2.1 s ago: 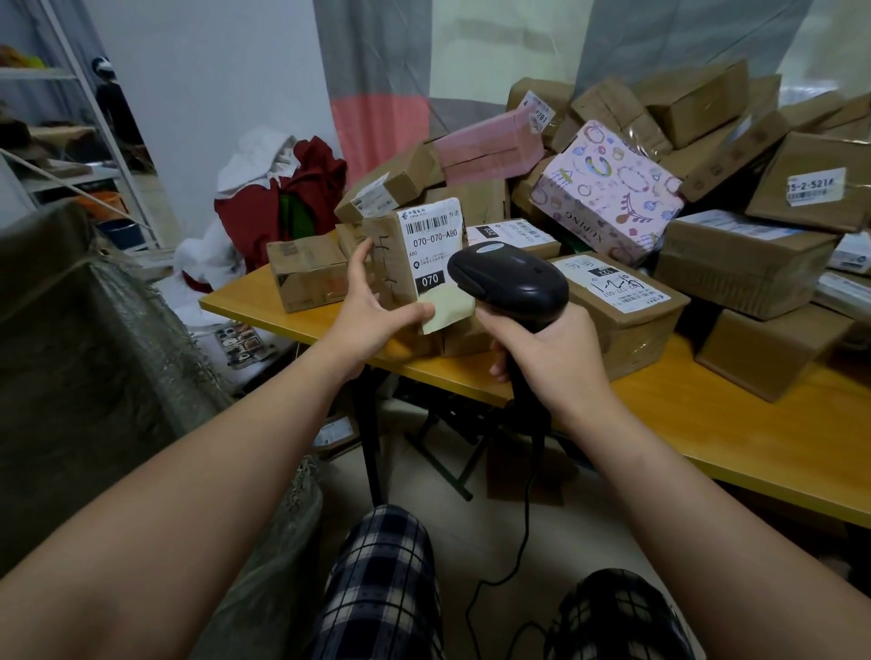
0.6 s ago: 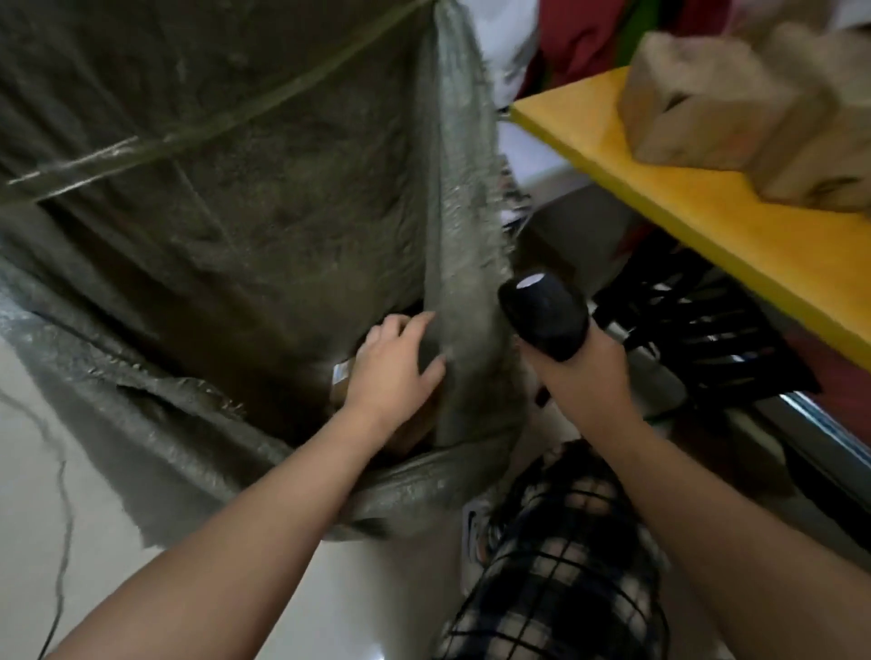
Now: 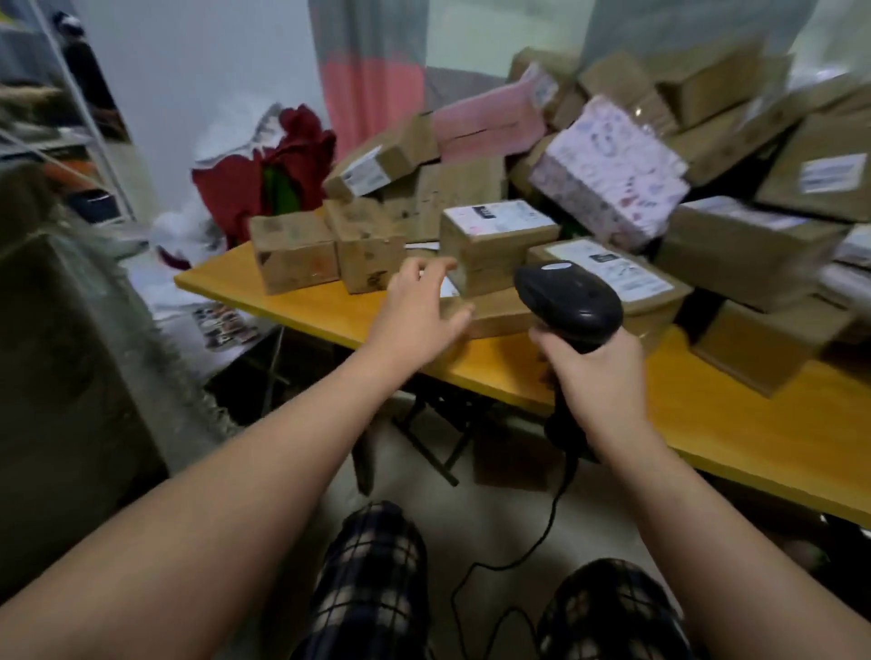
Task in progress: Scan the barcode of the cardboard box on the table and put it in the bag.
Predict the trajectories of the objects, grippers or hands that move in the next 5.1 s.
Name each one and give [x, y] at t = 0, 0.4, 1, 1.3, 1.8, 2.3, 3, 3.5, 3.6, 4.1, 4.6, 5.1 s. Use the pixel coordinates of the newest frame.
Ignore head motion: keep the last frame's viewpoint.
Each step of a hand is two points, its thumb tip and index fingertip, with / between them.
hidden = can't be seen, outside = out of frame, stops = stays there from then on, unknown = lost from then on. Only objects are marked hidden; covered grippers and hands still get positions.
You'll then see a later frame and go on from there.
black barcode scanner: [569, 316] [583, 268] [580, 266] [569, 280] [575, 289] [562, 278] [381, 349] [212, 431] [223, 425] [265, 391] [313, 367] [373, 277]
cardboard box with 032 label and red writing: [497, 242] [515, 235] [517, 233] [487, 257] [488, 251] [457, 247] [253, 336] [88, 488] [146, 465] [170, 459] [189, 509] hidden
left hand: [472, 302]/[453, 256] [503, 256]/[484, 207] [520, 320]/[468, 245] [457, 267]/[440, 250] [460, 278]/[421, 220] [444, 276]/[407, 209] [282, 380]/[217, 308] [103, 497]/[39, 501] [143, 478]/[117, 475] [181, 451]/[140, 447] [222, 384]/[214, 358] [315, 270]/[288, 226]
right hand: [526, 327]/[541, 313] [547, 280]/[553, 282] [518, 267]/[546, 242] [513, 302]/[550, 259] [528, 302]/[559, 264] [517, 288]/[525, 294] [350, 388]/[358, 364] [192, 473]/[211, 435] [201, 466]/[215, 425] [255, 438]/[243, 409] [291, 394]/[306, 371] [339, 294]/[361, 267]

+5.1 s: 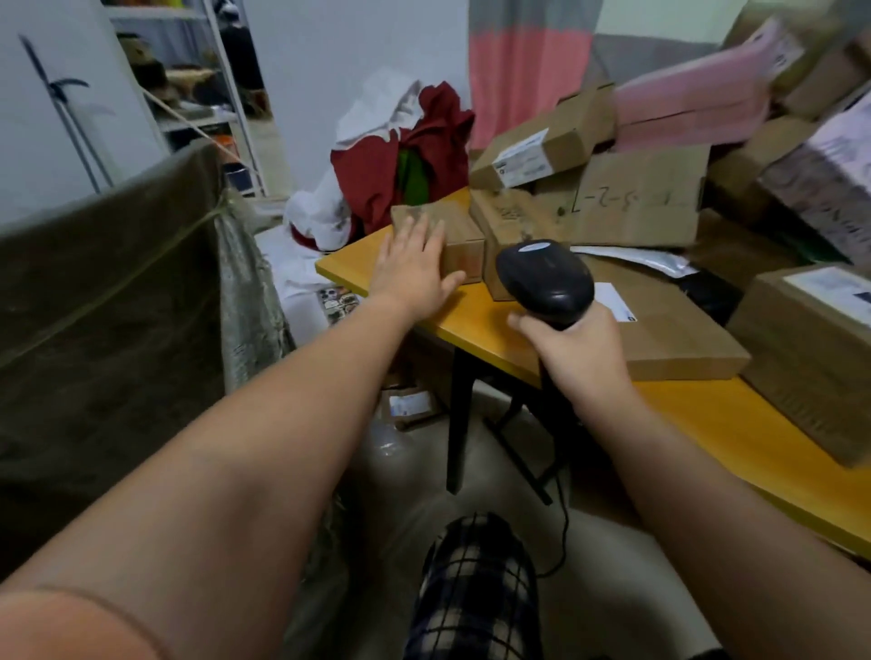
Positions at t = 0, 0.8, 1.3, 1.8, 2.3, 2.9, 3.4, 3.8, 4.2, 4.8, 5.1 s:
black barcode scanner: [547, 293] [557, 321] [650, 375] [661, 399] [673, 403] [590, 419] [331, 432] [347, 421] [383, 408] [546, 399] [799, 420]
small cardboard box with green-marked label: [444, 241] [439, 263] [507, 316] [510, 313] [504, 311] [454, 336] [144, 476] [290, 462] [273, 447] hidden hidden
left hand: [464, 271]/[438, 219] [441, 304]/[411, 233] [485, 352]/[440, 294] [496, 350]/[444, 270] [486, 350]/[435, 274] [437, 389]/[377, 311] [156, 526]/[43, 510] [273, 490]/[238, 451] [283, 456]/[239, 438] [404, 379]/[401, 354] [630, 393]/[608, 335]
right hand: [505, 310]/[530, 278] [513, 351]/[539, 311] [598, 401]/[615, 359] [609, 417]/[614, 423] [621, 423]/[624, 438] [541, 460]/[557, 429] [319, 471]/[326, 438] [327, 455]/[343, 424] [378, 443]/[378, 418] [508, 428]/[541, 380] [732, 422]/[780, 381]

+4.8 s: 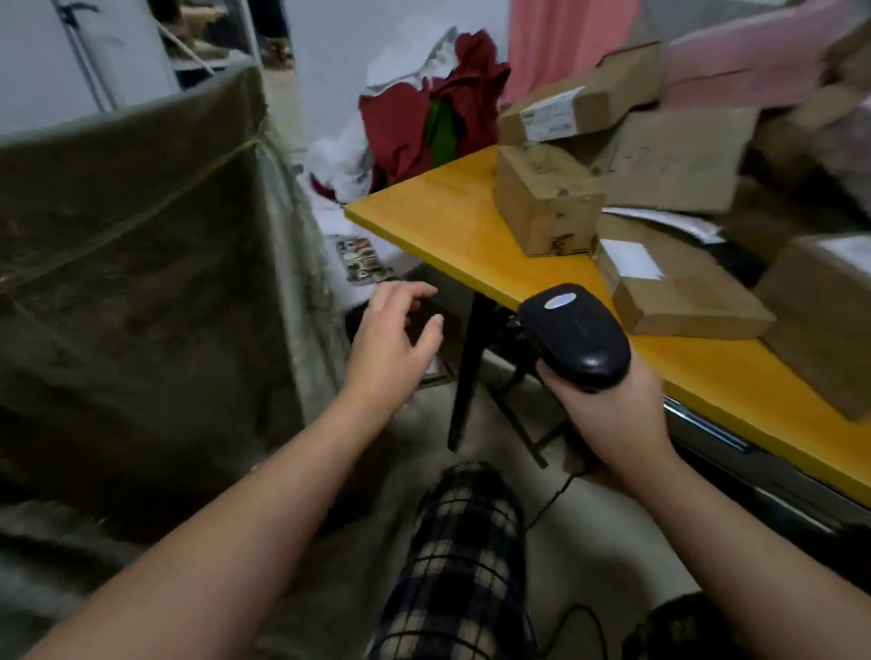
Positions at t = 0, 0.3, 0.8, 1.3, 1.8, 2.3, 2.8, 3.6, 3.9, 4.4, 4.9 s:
black barcode scanner: [574, 340] [820, 367] [854, 371] [815, 368] [739, 367] [731, 390] [701, 371] [300, 384] [266, 425] [290, 427] [478, 284]
flat cardboard box with blue-and-white label: [676, 283] [676, 283] [638, 305] [581, 241] [573, 243] [570, 244] [545, 244] [179, 394] [187, 443] [230, 491] hidden
left hand: [437, 315]/[435, 291] [656, 340]/[639, 285] [633, 386]/[664, 341] [565, 281]/[544, 225] [535, 276]/[509, 245] [527, 280]/[503, 249] [497, 286]/[476, 256] [140, 482]/[70, 471] [156, 509]/[105, 490] [185, 492]/[183, 466] [365, 307]/[357, 280]
right hand: [536, 365]/[570, 323] [755, 367]/[806, 331] [789, 366]/[820, 359] [760, 375]/[794, 345] [690, 387]/[709, 358] [682, 406]/[700, 411] [654, 392]/[665, 361] [291, 422]/[303, 389] [260, 463]/[265, 431] [285, 457]/[294, 425] [444, 302]/[470, 277]

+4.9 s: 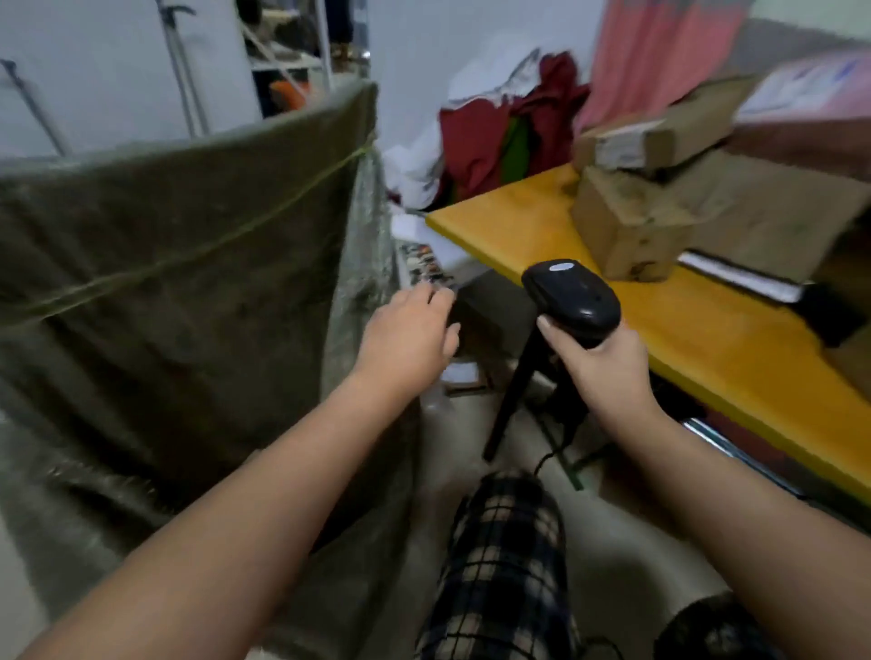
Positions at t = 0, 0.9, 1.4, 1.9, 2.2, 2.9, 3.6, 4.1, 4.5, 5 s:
black barcode scanner: [573, 306] outside outside [776, 101] [753, 116] outside outside outside [655, 325] [414, 366]
flat cardboard box with orange-logo label: [667, 129] [657, 147] [636, 149] [646, 152] [621, 165] [739, 157] [652, 209] [653, 204] [491, 267] [256, 389]
left hand: [459, 318]/[450, 290] [785, 56]/[702, 66] [694, 157]/[676, 108] [669, 125]/[636, 117] [657, 132]/[584, 119] [699, 126]/[669, 127] [637, 246]/[606, 217] [640, 243]/[600, 213] [483, 345]/[449, 308] [276, 452]/[219, 441]
right hand: [539, 321]/[562, 298] outside outside [733, 111]/[749, 102] [716, 121]/[736, 107] outside [829, 354]/[837, 368] [837, 360]/[831, 377] [626, 378]/[634, 353] [398, 403]/[407, 373]

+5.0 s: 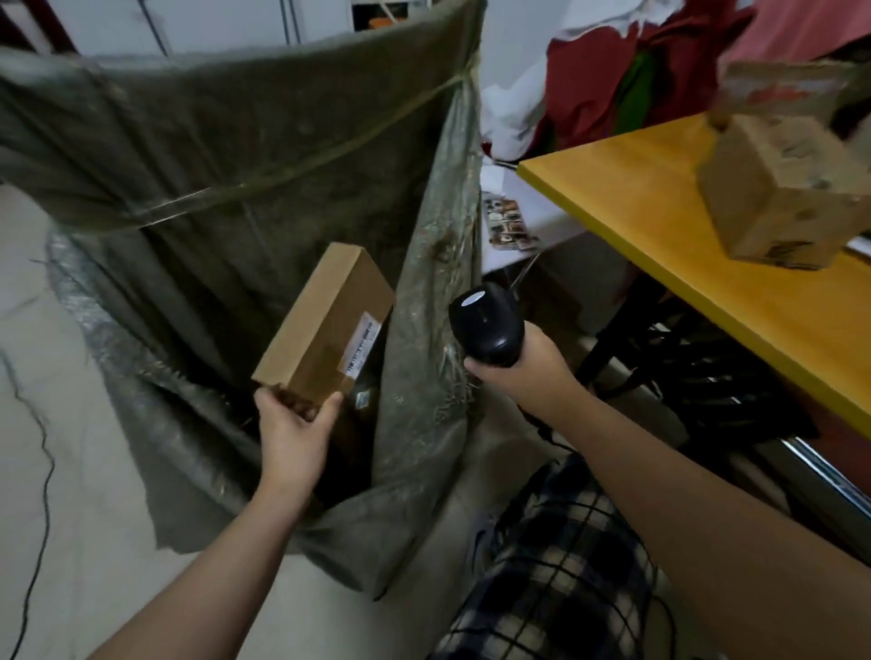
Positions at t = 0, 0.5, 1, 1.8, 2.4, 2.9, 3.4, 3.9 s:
black barcode scanner: [487, 327] [504, 333] [574, 328] outside outside outside outside outside
flat cardboard box with orange-logo label: [327, 327] [419, 362] [417, 349] hidden hidden hidden hidden hidden
left hand: [338, 391]/[288, 371] [398, 400]/[389, 358] [412, 350]/[385, 324] outside outside outside outside outside
right hand: [464, 364]/[479, 334] [484, 362]/[510, 330] [559, 361]/[580, 323] outside outside outside outside outside

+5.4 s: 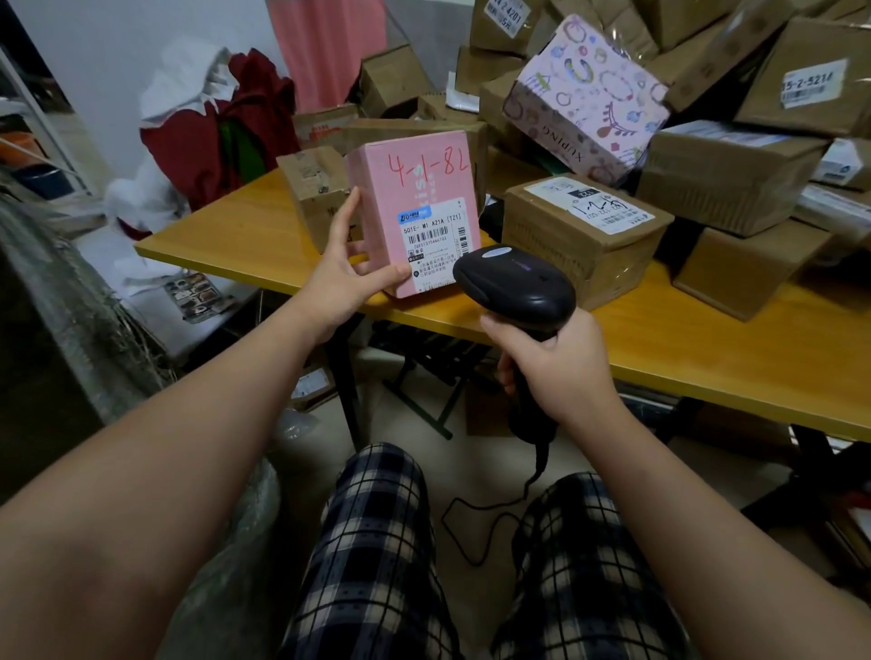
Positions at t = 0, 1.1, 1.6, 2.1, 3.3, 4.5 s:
black barcode scanner: [517, 301] [146, 430] [206, 391] [404, 240] [453, 242] [458, 202]
plain pink box with red writing: [415, 211] [21, 494] [100, 561] hidden hidden hidden
taped cardboard box with black print: [317, 195] [317, 195] [317, 195] [317, 195] [320, 193] [380, 209]
left hand: [411, 269]/[356, 188] [68, 524]/outside [84, 457]/[54, 427] [317, 280]/[301, 239] [354, 201]/[323, 182] [386, 154]/[333, 93]
right hand: [483, 320]/[494, 323] [145, 467]/[144, 428] [193, 422]/[206, 397] [367, 248]/[385, 250] [426, 238]/[428, 261] [423, 223]/[436, 189]

